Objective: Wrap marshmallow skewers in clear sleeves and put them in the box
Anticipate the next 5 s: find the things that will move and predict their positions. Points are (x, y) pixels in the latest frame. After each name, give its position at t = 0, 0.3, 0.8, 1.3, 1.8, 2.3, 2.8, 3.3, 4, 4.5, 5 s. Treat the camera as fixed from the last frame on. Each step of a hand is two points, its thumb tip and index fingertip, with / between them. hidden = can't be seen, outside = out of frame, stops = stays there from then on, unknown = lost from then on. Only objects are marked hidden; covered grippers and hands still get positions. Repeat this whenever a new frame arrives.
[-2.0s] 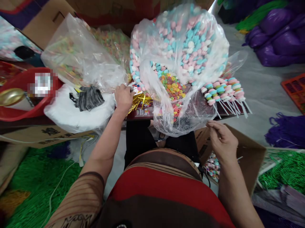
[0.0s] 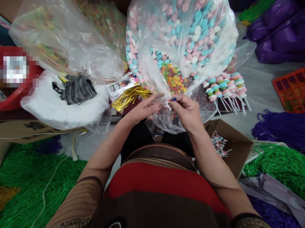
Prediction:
clear printed sleeve: (162, 103) (168, 107) (171, 113) (170, 113) (174, 112) (178, 111) (172, 103) (170, 99) (167, 106) (169, 108) (169, 108)
pastel marshmallow skewer: hidden hidden hidden hidden hidden hidden hidden (240, 86) (199, 107) (210, 108) (196, 113)
left hand: (163, 106)/(164, 102) (165, 108)/(156, 111) (168, 107)/(156, 115) (169, 115)/(159, 121) (172, 114)/(169, 115) (176, 116)/(175, 115) (167, 105)/(166, 106) (164, 102)/(162, 103) (164, 107)/(164, 109) (167, 108)/(165, 111) (168, 109)/(167, 112)
right hand: (168, 100)/(169, 102) (177, 102)/(177, 110) (179, 105)/(178, 115) (177, 107)/(182, 120) (189, 102)/(187, 118) (188, 101)/(181, 108) (259, 92)/(248, 93) (249, 96)/(242, 99) (229, 119)/(221, 117) (235, 120)/(228, 119) (224, 123)/(218, 121)

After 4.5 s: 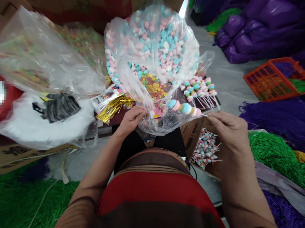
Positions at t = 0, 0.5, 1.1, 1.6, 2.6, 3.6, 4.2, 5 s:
clear printed sleeve: (150, 113) (150, 114) (153, 119) (154, 119) (145, 98) (138, 102) (138, 101) (151, 95)
pastel marshmallow skewer: (185, 109) (176, 115) (171, 119) (166, 121) (152, 105) (147, 110) (144, 107) (153, 99)
left hand: (147, 114)/(148, 116) (148, 114)/(150, 117) (149, 116)/(149, 118) (152, 115)/(152, 117) (159, 107)/(158, 108) (146, 97)/(157, 97) (151, 95)/(150, 104) (163, 112)/(163, 110)
right hand: (205, 117)/(201, 117) (199, 121)/(195, 119) (195, 120)/(193, 120) (189, 125)/(186, 126) (168, 124)/(163, 126) (163, 127)/(159, 133) (159, 127)/(155, 128) (160, 126)/(154, 128)

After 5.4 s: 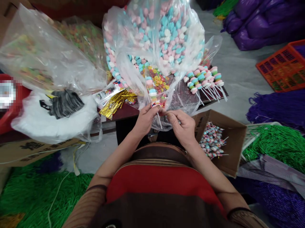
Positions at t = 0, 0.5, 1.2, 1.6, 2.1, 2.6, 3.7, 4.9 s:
clear printed sleeve: (152, 91) (158, 93) (165, 96) (166, 97) (168, 100) (172, 102) (168, 100) (159, 98)
pastel marshmallow skewer: (152, 92) (158, 95) (164, 97) (165, 99) (168, 101) (172, 102) (167, 101) (158, 100)
left hand: (161, 105)/(161, 108) (164, 110)/(162, 114) (165, 111)/(163, 112) (165, 111)/(164, 113) (166, 111)/(164, 113) (168, 109)/(165, 108) (162, 113)/(164, 103) (156, 110)/(159, 109)
right hand: (168, 115)/(163, 116) (166, 109)/(162, 111) (165, 111)/(163, 110) (166, 111)/(164, 113) (168, 115)/(167, 117) (167, 117)/(165, 120) (167, 111)/(164, 109) (155, 121)/(157, 114)

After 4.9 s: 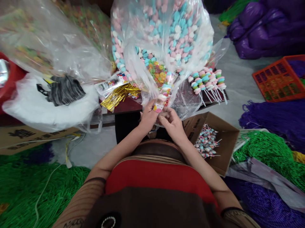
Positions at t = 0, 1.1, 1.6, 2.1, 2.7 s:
clear printed sleeve: (164, 94) (168, 88) (163, 89) (171, 101) (175, 101)
pastel marshmallow skewer: (164, 96) (168, 88) (163, 90) (171, 103) (174, 102)
left hand: (161, 105)/(163, 105) (161, 112)/(166, 106) (173, 105)/(169, 108) (174, 117)/(171, 124) (167, 112)/(166, 123)
right hand: (159, 117)/(160, 110) (166, 112)/(164, 114) (162, 115)/(160, 121) (186, 104)/(170, 98) (174, 103)/(167, 97)

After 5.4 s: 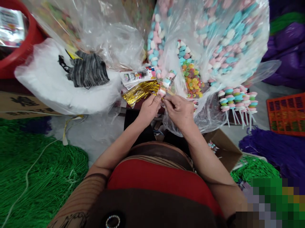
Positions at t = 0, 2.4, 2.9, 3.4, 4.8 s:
clear printed sleeve: (167, 83) (179, 88) (181, 89) (179, 90) (196, 107)
pastel marshmallow skewer: (166, 84) (178, 89) (180, 91) (178, 90) (195, 108)
gold twist tie: (163, 98) (171, 101) (173, 103) (172, 105) (178, 111)
right hand: (164, 100)/(160, 102) (173, 102)/(170, 105) (174, 105)/(171, 109) (174, 107)/(172, 110) (178, 117)/(175, 111)

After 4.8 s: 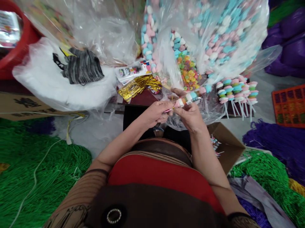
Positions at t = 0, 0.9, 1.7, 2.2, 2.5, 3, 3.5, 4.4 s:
clear printed sleeve: (189, 98) (188, 89) (186, 83) (186, 85) (194, 90) (188, 90) (183, 83) (201, 128)
pastel marshmallow skewer: (188, 99) (187, 91) (185, 85) (185, 86) (193, 91) (188, 91) (182, 86) (201, 128)
gold twist tie: (173, 103) (172, 103) (172, 97) (172, 97) (174, 99) (175, 89) (179, 104) hidden
left hand: (180, 96)/(170, 113) (174, 95)/(168, 111) (173, 96)/(170, 100) (171, 99)/(173, 98) (179, 99)/(178, 94) (175, 75)/(189, 104) (183, 87)/(178, 105) (192, 128)/(200, 125)
right hand: (172, 109)/(170, 103) (172, 106)/(171, 102) (173, 97)/(173, 104) (173, 97)/(173, 104) (175, 98)/(176, 104) (191, 95)/(190, 101) (183, 104)/(181, 110) (197, 122)/(193, 121)

